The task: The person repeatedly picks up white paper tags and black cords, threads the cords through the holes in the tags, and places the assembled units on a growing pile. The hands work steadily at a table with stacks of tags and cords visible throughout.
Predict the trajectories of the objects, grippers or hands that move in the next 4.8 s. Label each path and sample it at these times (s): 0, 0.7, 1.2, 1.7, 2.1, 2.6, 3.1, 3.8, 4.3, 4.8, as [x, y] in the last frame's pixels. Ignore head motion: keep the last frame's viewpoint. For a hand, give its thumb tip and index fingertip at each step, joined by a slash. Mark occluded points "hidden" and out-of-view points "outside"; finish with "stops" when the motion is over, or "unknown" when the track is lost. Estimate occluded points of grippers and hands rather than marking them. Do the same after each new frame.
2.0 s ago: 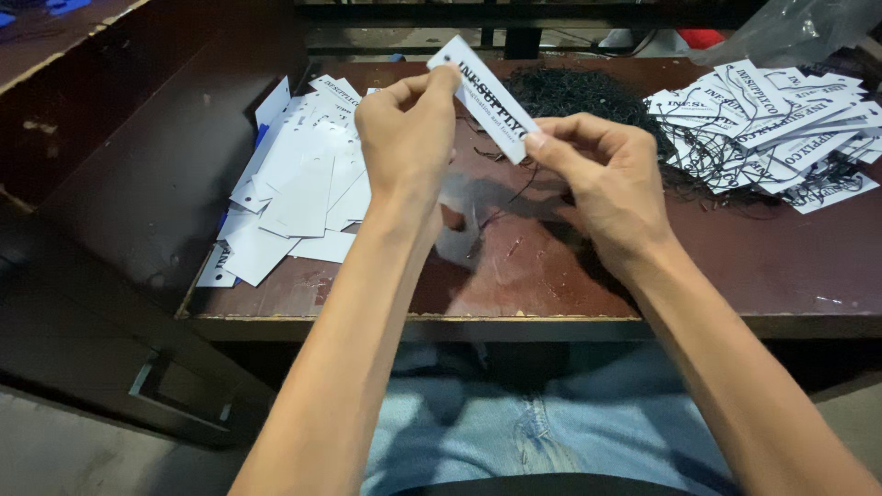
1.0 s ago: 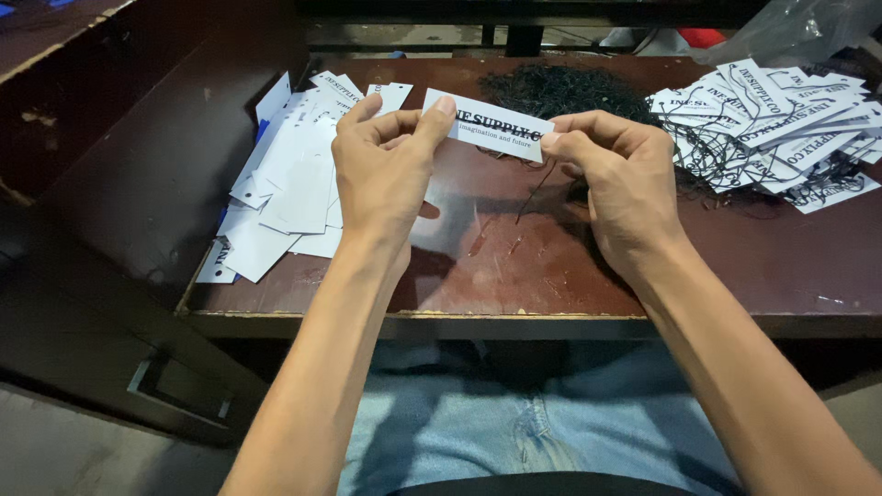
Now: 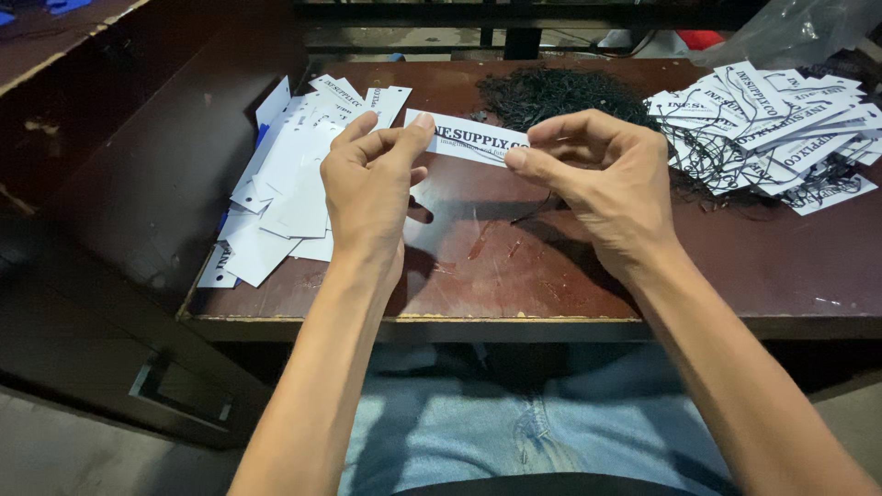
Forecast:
white printed tag with black cord: [467, 139] [446, 155] [590, 82] [815, 89] [802, 101] hidden hidden hidden hidden hidden
left hand: [424, 117]/[431, 141] [417, 116]/[413, 137] [401, 130]/[385, 128] [401, 141]/[395, 138] [395, 150]/[392, 142] [403, 168]/[393, 167] [358, 129]/[324, 127] [336, 133]/[310, 140] [330, 130]/[318, 130] [357, 133]/[323, 127]
right hand: [508, 156]/[526, 141] [490, 188]/[497, 186] [619, 130]/[629, 121] [804, 121]/[798, 138] [808, 115]/[854, 91] [689, 120]/[687, 126] [600, 141]/[598, 150] [603, 145]/[595, 155] [566, 163]/[573, 154] [541, 186]/[547, 190]

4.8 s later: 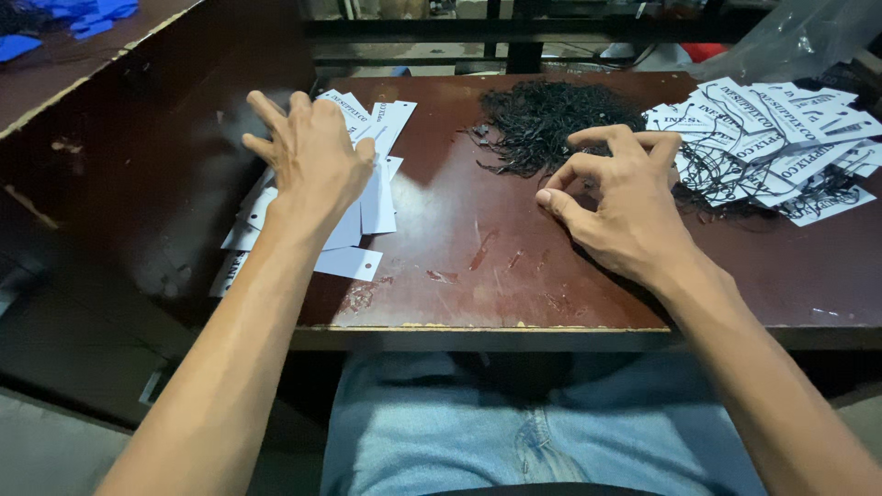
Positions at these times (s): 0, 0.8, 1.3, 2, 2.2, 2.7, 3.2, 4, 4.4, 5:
white printed paper tag: hidden [351, 114] [368, 16] [380, 201] stops
black cord with plastic clasp: hidden hidden hidden hidden hidden [537, 178] [461, 162] [448, 195] [537, 156] [553, 159]
left hand: [363, 146]/[330, 140] [369, 122]/[347, 106] [371, 18]/[365, 22] [371, 141]/[380, 140] [465, 168]/[491, 139] [529, 175]/[531, 169] [456, 132]/[453, 119] [475, 119]/[475, 113] [531, 144]/[539, 141] [547, 134]/[559, 140]
right hand: [541, 198]/[548, 201] [536, 201]/[542, 200] [570, 187]/[554, 203] [555, 200]/[555, 214] [568, 185]/[551, 204] [570, 167]/[558, 167] [542, 175]/[556, 152] [514, 165]/[507, 158] [530, 107]/[539, 143] [533, 99]/[550, 140]

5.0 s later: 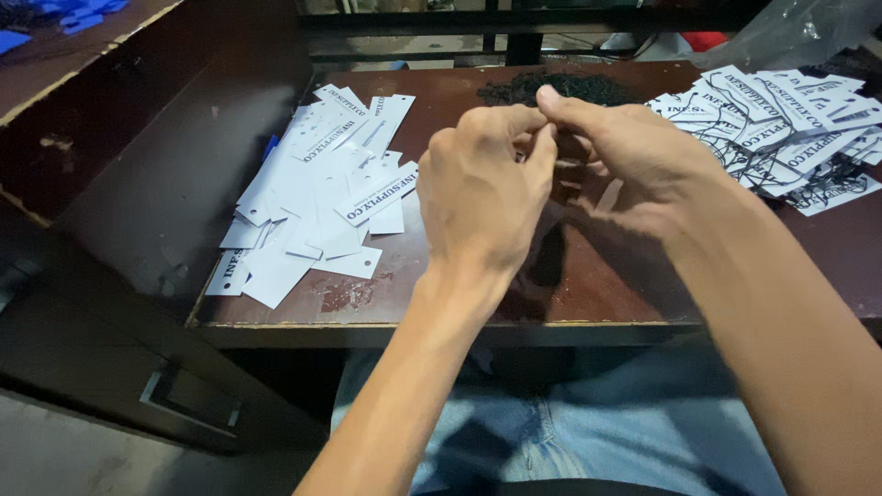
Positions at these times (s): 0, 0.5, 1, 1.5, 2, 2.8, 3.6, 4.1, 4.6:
white printed paper tag: [379, 194] [379, 194] [379, 194] [413, 171] [446, 176] [512, 202] [526, 205] [516, 201] [496, 190]
black cord with plastic clasp: [554, 152] [539, 200] [530, 223] [530, 226] [529, 220] [547, 196] [557, 192] [551, 194] [539, 202]
left hand: [548, 125]/[560, 131] [425, 184]/[407, 147] [413, 187]/[392, 193] [423, 183]/[416, 170] [479, 137]/[474, 121] [523, 148]/[521, 140] [526, 146]/[523, 153] [520, 145]/[519, 139] [506, 136]/[512, 129]
right hand: [534, 90]/[551, 132] [542, 125]/[541, 122] [511, 169]/[505, 167] [510, 175]/[503, 180] [528, 165]/[525, 181] [548, 143]/[548, 150] [547, 154]/[537, 160] [541, 141]/[536, 156] [533, 148]/[524, 143]

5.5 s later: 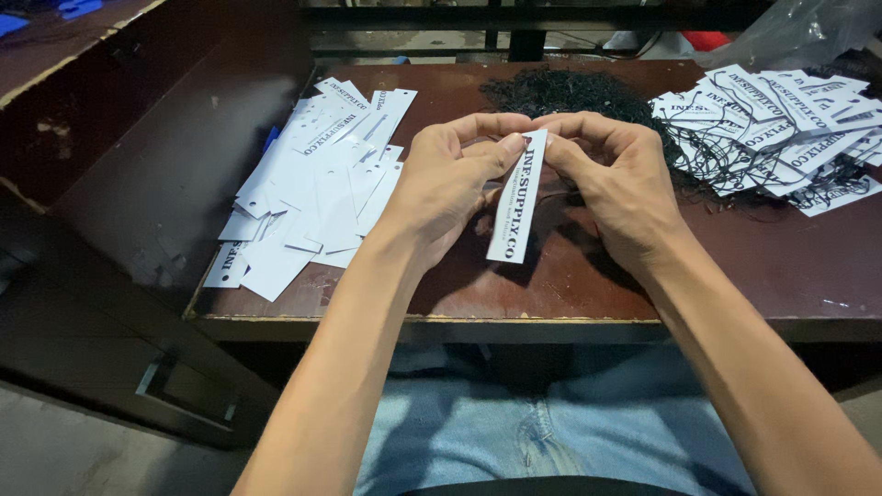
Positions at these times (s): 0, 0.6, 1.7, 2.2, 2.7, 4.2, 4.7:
white printed paper tag: [517, 196] [536, 210] [484, 147] [413, 139] [385, 122] [464, 127] [485, 116]
black cord with plastic clasp: [551, 194] [530, 147] [497, 147] [471, 146] [456, 140] [499, 135] [502, 132]
left hand: [522, 141]/[530, 130] [530, 151]/[540, 155] [443, 108]/[456, 127] [362, 107]/[378, 124] [330, 98]/[341, 110] [421, 81]/[425, 102] [429, 88]/[432, 107]
right hand: [537, 139]/[530, 139] [530, 136]/[526, 157] [522, 158]/[531, 153] [536, 144]/[539, 147] [536, 144]/[539, 148] [530, 138]/[529, 137] [529, 141]/[526, 159]

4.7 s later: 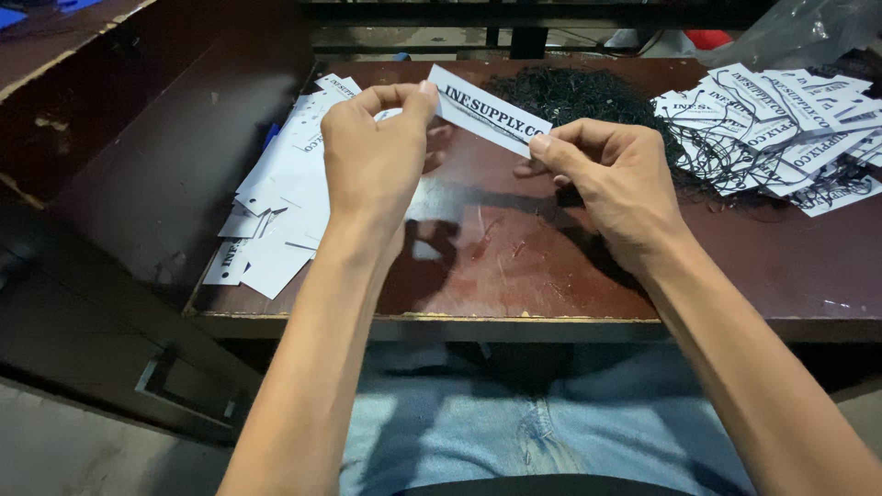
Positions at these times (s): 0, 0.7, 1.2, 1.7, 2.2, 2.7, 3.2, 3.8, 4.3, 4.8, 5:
white printed paper tag: [488, 113] [477, 160] [473, 161] [477, 161] [481, 154] [485, 151] [487, 158] [663, 87] [809, 78] [791, 84] [791, 84]
black cord with plastic clasp: [504, 130] [507, 167] [509, 160] [512, 159] [516, 154] [515, 163] [520, 165] [696, 100] hidden hidden hidden
left hand: [432, 84]/[435, 104] [485, 186]/[493, 146] [492, 177]/[494, 148] [496, 178]/[500, 145] [495, 170]/[507, 143] [500, 175]/[504, 138] [507, 184]/[504, 149] [520, 193]/[478, 110] [522, 190]/[483, 120] [520, 189]/[485, 136] [516, 190]/[488, 155]
right hand: [532, 138]/[529, 157] [515, 159]/[517, 180] [521, 153]/[527, 136] [521, 145]/[527, 170] [531, 152]/[526, 148] [520, 163]/[529, 178] [546, 175]/[548, 169] [718, 100]/[733, 92] [821, 111]/[838, 113] [803, 103]/[827, 100] [792, 86]/[831, 79]

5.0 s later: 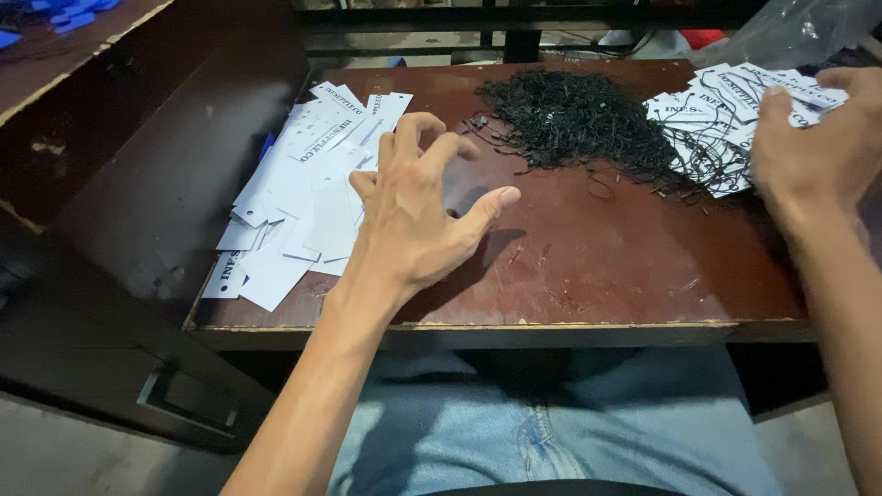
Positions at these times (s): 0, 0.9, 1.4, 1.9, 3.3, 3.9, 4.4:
white printed paper tag: hidden hidden [358, 117] [376, 60] [444, 205] [451, 186] [461, 181]
left hand: [511, 197]/[483, 163] [362, 142]/[313, 125] [324, 128]/[329, 117] [358, 76]/[365, 65] [517, 163]/[533, 149] [461, 178]/[413, 92] [479, 208]/[432, 111]
right hand: [782, 86]/[821, 79] [626, 160]/[641, 146] [680, 188]/[636, 149] [532, 176]/[533, 161] [529, 146]/[542, 153] [554, 167]/[558, 129] [572, 154]/[559, 155]

